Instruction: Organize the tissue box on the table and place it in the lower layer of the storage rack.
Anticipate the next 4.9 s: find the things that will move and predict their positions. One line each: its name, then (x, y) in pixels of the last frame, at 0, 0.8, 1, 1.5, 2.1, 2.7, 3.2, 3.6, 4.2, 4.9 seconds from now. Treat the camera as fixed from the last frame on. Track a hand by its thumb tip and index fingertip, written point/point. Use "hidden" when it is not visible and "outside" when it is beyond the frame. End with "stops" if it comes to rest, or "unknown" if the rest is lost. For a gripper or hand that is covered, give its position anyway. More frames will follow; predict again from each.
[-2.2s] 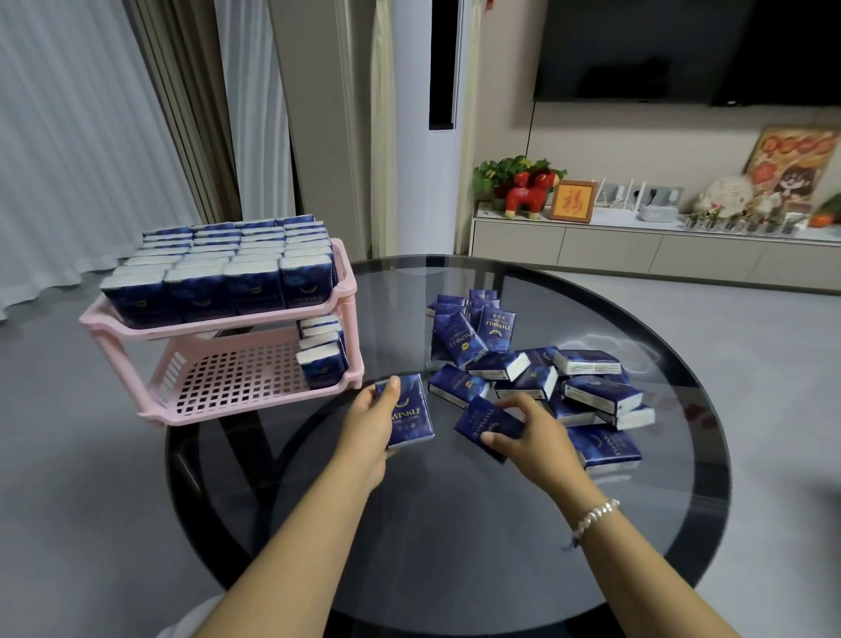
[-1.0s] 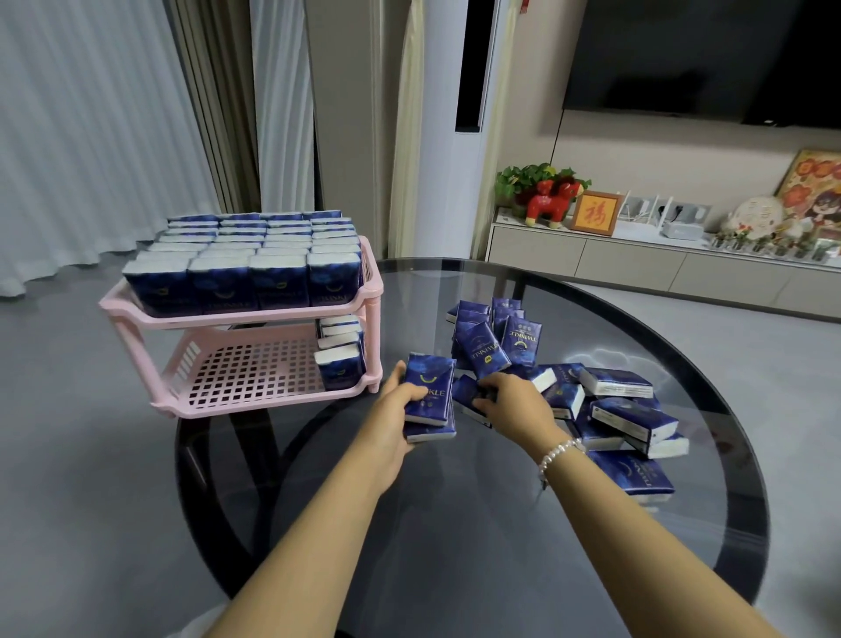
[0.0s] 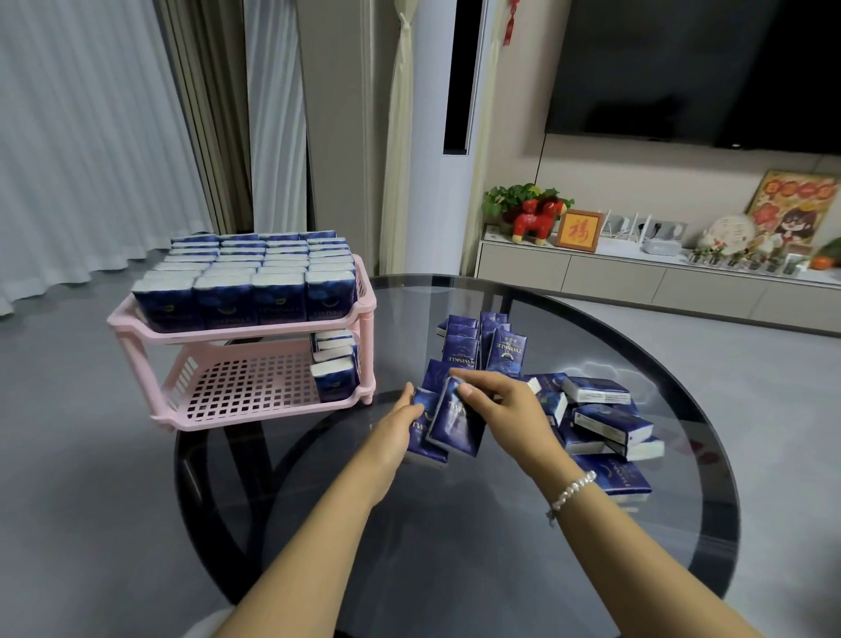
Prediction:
first stack of blue tissue packs: (424, 429) (414, 421) (411, 418) (420, 417) (398, 418) (353, 457) (355, 451) (321, 427) (281, 367) (296, 349)
blue tissue pack: (457, 417) (414, 407) (410, 403) (420, 406) hidden hidden hidden hidden hidden hidden
blue tissue pack: (439, 375) (449, 379) (447, 381) (465, 404) (401, 416) (357, 484) (359, 475) (326, 448) (284, 377) (297, 355)
left hand: (422, 404)/(415, 382) (418, 402)/(413, 394) (417, 397)/(398, 384) (425, 392)/(392, 370) (409, 424)/(369, 381) (356, 504)/(317, 402) (360, 496)/(334, 395) (339, 466)/(306, 389) (294, 384)/(257, 341) (304, 366)/(280, 328)
right hand: (457, 384)/(448, 370) (454, 383)/(472, 359) (450, 388)/(470, 367) (481, 373)/(469, 364) (412, 422)/(399, 398) (374, 497)/(355, 405) (371, 484)/(353, 405) (339, 453)/(333, 389) (355, 380)/(358, 374) (354, 379)/(359, 372)

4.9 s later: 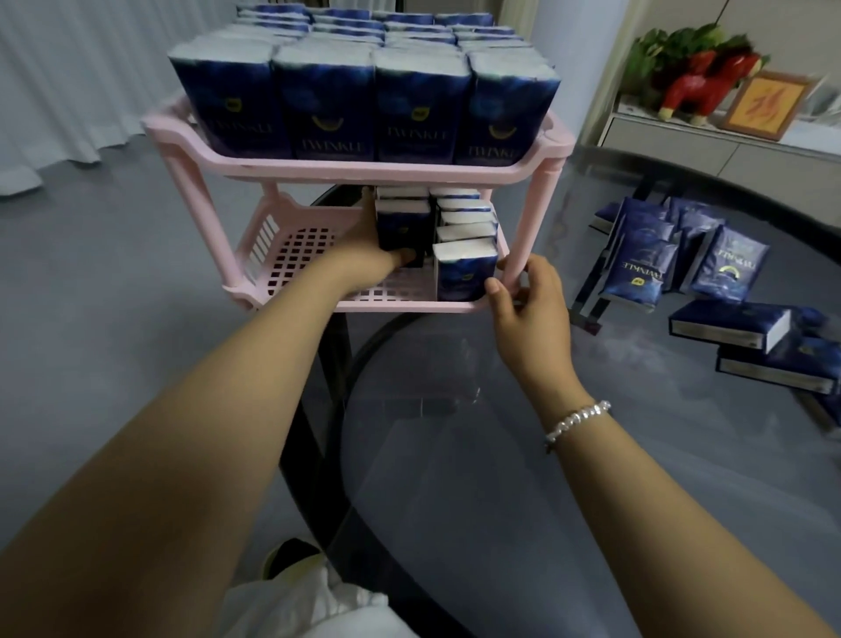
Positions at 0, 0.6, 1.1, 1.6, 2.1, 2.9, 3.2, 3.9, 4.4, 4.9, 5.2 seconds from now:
first stack of blue tissue packs: (402, 224) (403, 225) (423, 223) stops
second stack of blue tissue packs: (639, 272) (639, 272) (639, 272) (639, 272) (620, 268) (592, 306) (593, 304) (597, 306) (593, 305) (629, 300) (640, 309)
blue tissue pack: (645, 235) (645, 235) (645, 235) (645, 235) (645, 235) (632, 258) (689, 223) (607, 297) (605, 299) (645, 293) hidden
blue tissue pack: (644, 214) (644, 214) (644, 214) (644, 214) (644, 214) hidden hidden (640, 230) (622, 245) (684, 240) (653, 294)
left hand: (415, 247)/(383, 191) (406, 248)/(352, 186) (428, 258)/(425, 246) (621, 269)/(623, 267) (632, 276)/(613, 247) (594, 271)/(594, 281) (587, 269)/(586, 274) (608, 294)/(592, 282) (607, 293)/(588, 283) (648, 282)/(622, 272) (650, 304)/(626, 287)
right hand: (492, 275)/(499, 266) (491, 276)/(498, 264) (535, 297)/(543, 272) (678, 286)/(688, 266) (680, 289)/(649, 279) (624, 263)/(627, 216) (701, 197)/(726, 198) (665, 207)/(661, 189) (622, 236)/(635, 196) (744, 218)/(713, 215) (702, 279)/(661, 290)

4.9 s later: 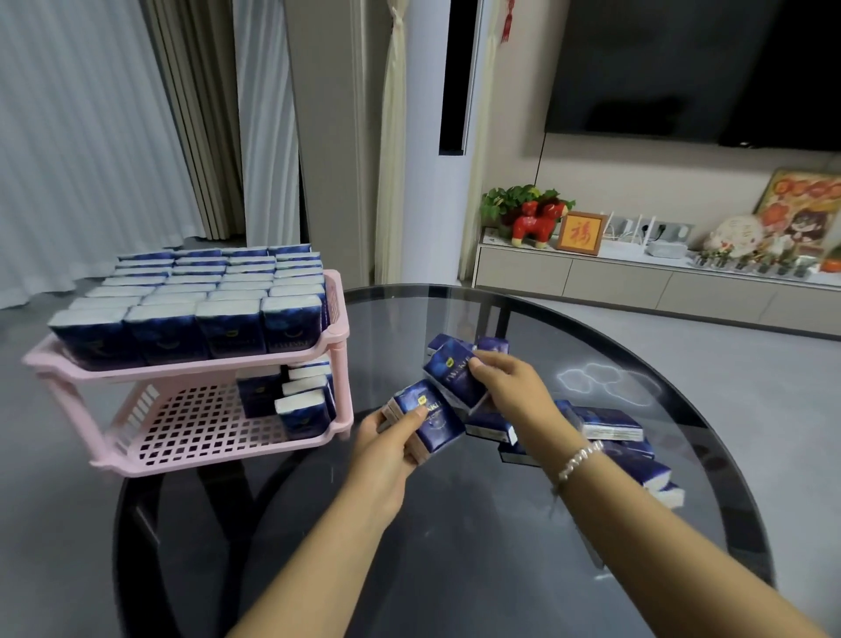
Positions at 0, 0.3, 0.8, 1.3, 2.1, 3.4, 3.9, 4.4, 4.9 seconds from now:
pink two-tier storage rack: (200, 375) (200, 375) (200, 375) (200, 375) (200, 375) (215, 375) (273, 388) (299, 402) (284, 405)
second stack of blue tissue packs: (423, 420) (409, 432) (307, 502) (277, 524) (257, 411) (257, 417) (337, 443) stops
blue tissue pack: (456, 371) (422, 418) (315, 503) (285, 544) (263, 418) (262, 423) hidden hidden hidden
left hand: (423, 408)/(417, 400) (404, 430)/(399, 417) (315, 522)/(298, 452) (284, 580)/(271, 459) (261, 423)/(244, 374) (266, 447)/(213, 380) (300, 467)/(269, 439) (339, 484)/(297, 442) (464, 467)/(465, 469)
right hand: (471, 359)/(462, 356) (434, 409)/(416, 418) (318, 519)/(312, 446) (289, 563)/(284, 472) (328, 421)/(338, 396) (332, 420)/(337, 398) (386, 426)/(389, 408) (415, 458)/(417, 433) (538, 463)/(529, 438)

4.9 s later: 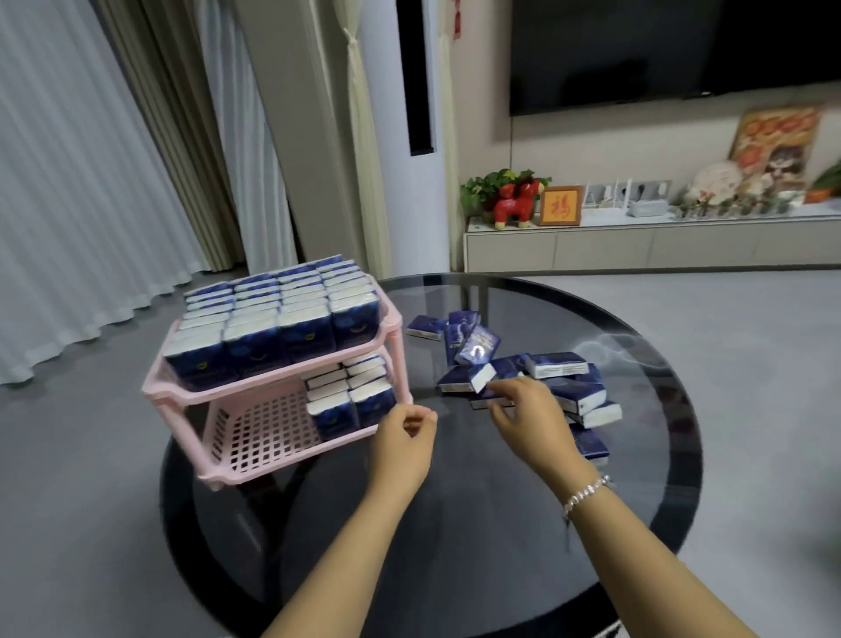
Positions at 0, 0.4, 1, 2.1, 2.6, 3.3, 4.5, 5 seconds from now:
third stack of blue tissue packs: (467, 379) (469, 375) (462, 393) (455, 439) (466, 434) (441, 430) stops
blue tissue pack: (491, 396) (491, 396) (497, 398) (466, 423) (462, 420) hidden hidden hidden
blue tissue pack: (477, 347) (477, 347) (477, 347) (477, 347) (477, 347) (468, 361) (447, 409) (444, 414)
left hand: (430, 409)/(431, 412) (475, 364)/(459, 361) (486, 393)/(457, 361) (453, 455)/(454, 404) (469, 449)/(442, 393) (442, 417)/(431, 405) (443, 403)/(446, 402) (437, 407)/(435, 410)
right hand: (491, 398)/(485, 381) (500, 388)/(512, 360) (493, 414)/(502, 377) (463, 444)/(456, 395) (472, 443)/(458, 397) (466, 367)/(465, 330) (453, 400)/(443, 405) (450, 346)/(467, 334)

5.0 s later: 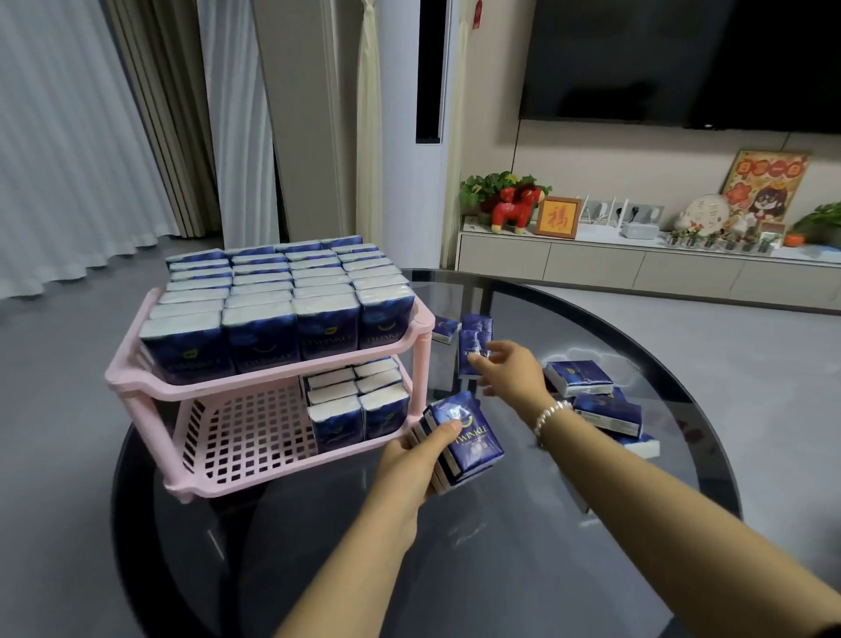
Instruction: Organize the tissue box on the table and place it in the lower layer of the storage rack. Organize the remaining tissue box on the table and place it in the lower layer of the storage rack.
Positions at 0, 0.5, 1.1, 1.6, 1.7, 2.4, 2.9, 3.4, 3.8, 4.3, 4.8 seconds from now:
third stack of blue tissue packs: (457, 443) (455, 441) (461, 448) (441, 448) (426, 460) (330, 515) (276, 455) (272, 414) (269, 393) (280, 385) (285, 385)
blue tissue pack: (473, 351) (473, 353) (514, 399) (468, 441) (446, 456) (339, 551) (281, 488) (268, 430) (265, 409) (280, 397) (284, 397)
left hand: (462, 426)/(453, 427) (460, 423)/(449, 425) (467, 434)/(460, 432) (457, 443)/(452, 436) (447, 454)/(419, 432) (333, 584)/(289, 445) (193, 481)/(154, 475) (192, 455)/(178, 441) (183, 454)/(171, 436) stops
right hand: (470, 354)/(486, 342) (462, 362)/(482, 331) (533, 402)/(536, 408) (461, 459)/(482, 441) (445, 482)/(464, 452) (334, 582)/(312, 447) (276, 510)/(255, 398) (255, 440)/(247, 367) (251, 417)/(254, 369) (262, 406)/(252, 369) (264, 415)/(253, 355)

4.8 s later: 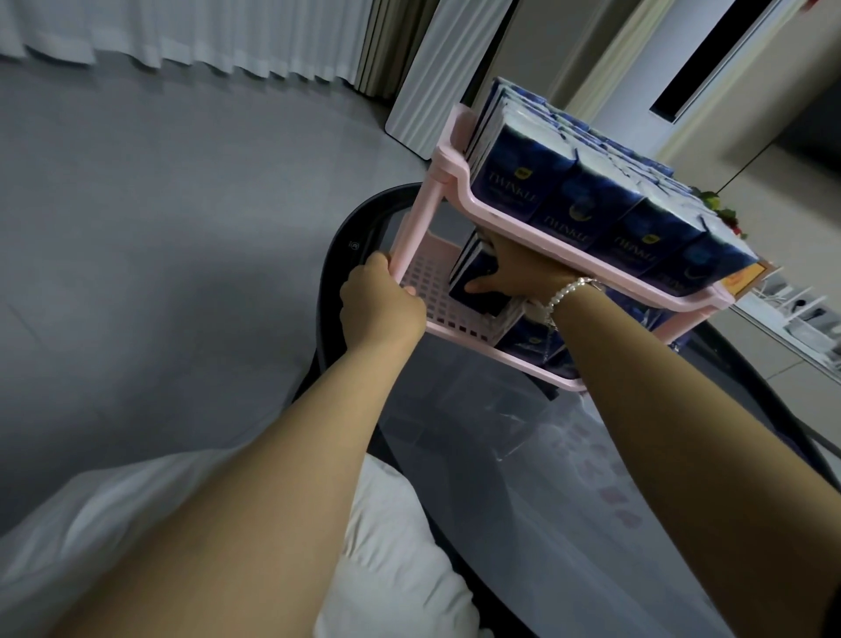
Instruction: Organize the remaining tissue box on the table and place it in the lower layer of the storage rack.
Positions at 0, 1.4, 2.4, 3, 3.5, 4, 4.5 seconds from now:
fourth stack of blue tissue packs: (801, 575) (801, 575) (796, 573) (751, 499) (708, 475) (719, 488) (676, 456)
blue tissue pack: (811, 507) (811, 507) (811, 507) (811, 507) (781, 487) (729, 472) (676, 446)
blue tissue pack: (755, 487) (755, 487) (755, 487) (755, 487) (755, 487) (744, 480) (733, 472)
left hand: (406, 283)/(395, 264) (459, 328)/(434, 317) (769, 526)/(738, 507) (742, 494)/(752, 454) (709, 451)/(694, 422) (752, 459)/(714, 446) (690, 420)/(675, 413)
right hand: (461, 292)/(472, 230) (512, 331)/(516, 286) (810, 585)/(820, 560) (806, 535)/(805, 517) (779, 488)/(787, 466) (759, 501)/(755, 451) (728, 480)/(745, 461)

